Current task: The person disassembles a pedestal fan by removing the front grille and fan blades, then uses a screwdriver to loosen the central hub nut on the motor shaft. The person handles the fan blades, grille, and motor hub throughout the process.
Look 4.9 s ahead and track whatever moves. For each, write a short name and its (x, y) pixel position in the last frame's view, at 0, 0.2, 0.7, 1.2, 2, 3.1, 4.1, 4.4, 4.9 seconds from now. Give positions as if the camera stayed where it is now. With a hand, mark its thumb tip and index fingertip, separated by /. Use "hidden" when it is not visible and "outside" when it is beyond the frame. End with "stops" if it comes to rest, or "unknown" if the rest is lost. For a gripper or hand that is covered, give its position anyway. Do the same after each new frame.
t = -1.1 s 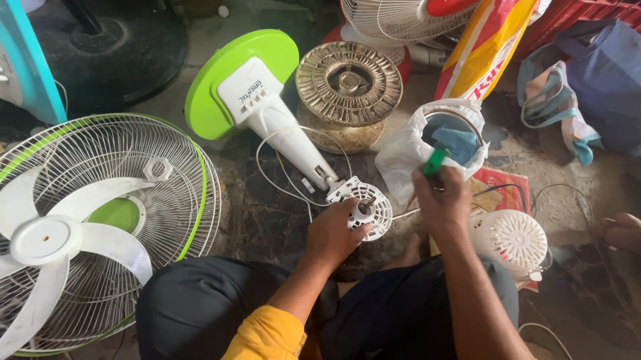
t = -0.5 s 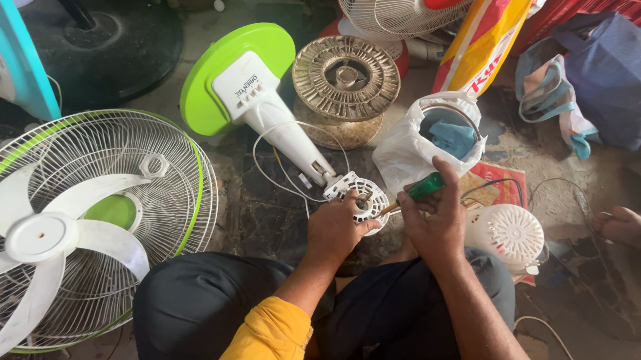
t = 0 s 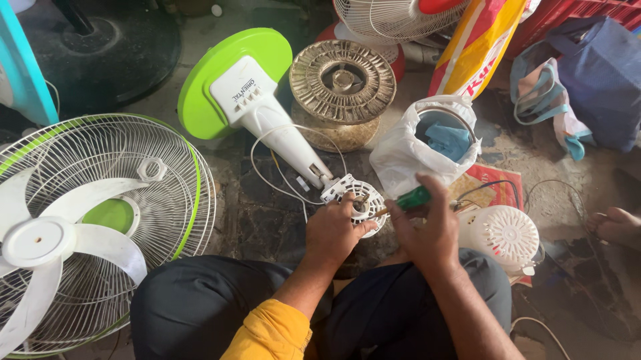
green-handled screwdriver: (402, 204) (397, 209) (393, 205) (399, 196) (385, 195) (385, 195) (407, 186) (374, 200) (373, 199)
left hand: (377, 226)/(350, 194) (378, 226)/(351, 194) (375, 229)/(350, 195) (374, 229)/(353, 194) (368, 227)/(359, 193) (366, 227)/(357, 192) (365, 228)/(356, 193) (352, 217)/(352, 189) (353, 215)/(351, 195)
right hand: (390, 205)/(422, 175) (386, 213)/(405, 181) (392, 196)/(389, 181) (383, 200)/(390, 178) (374, 207)/(382, 189) (374, 209)/(381, 187) (397, 195)/(404, 176) (369, 217)/(383, 206) (368, 214)/(377, 201)

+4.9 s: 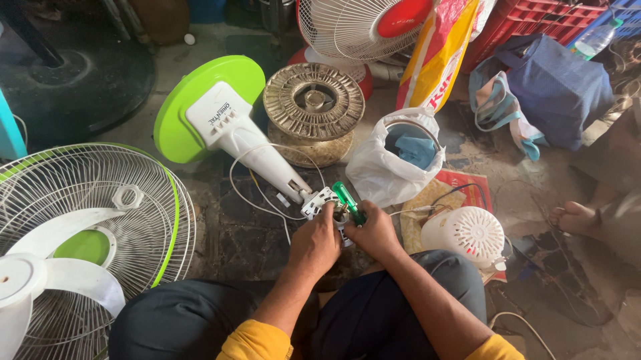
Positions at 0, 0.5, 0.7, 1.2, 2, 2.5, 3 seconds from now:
green-handled screwdriver: (354, 211) (358, 210) (360, 209) (359, 209) (360, 205) (390, 218) (296, 328)
left hand: (335, 227)/(331, 207) (343, 227)/(337, 216) (345, 229)/(340, 223) (312, 223)/(306, 225) (324, 228)/(312, 240) (324, 232)/(315, 241) (305, 233)/(300, 239)
right hand: (349, 225)/(357, 212) (349, 225)/(354, 216) (350, 225)/(356, 217) (347, 225)/(355, 219) (351, 209)/(355, 211) (375, 219)/(385, 200) (533, 352)/(575, 349)

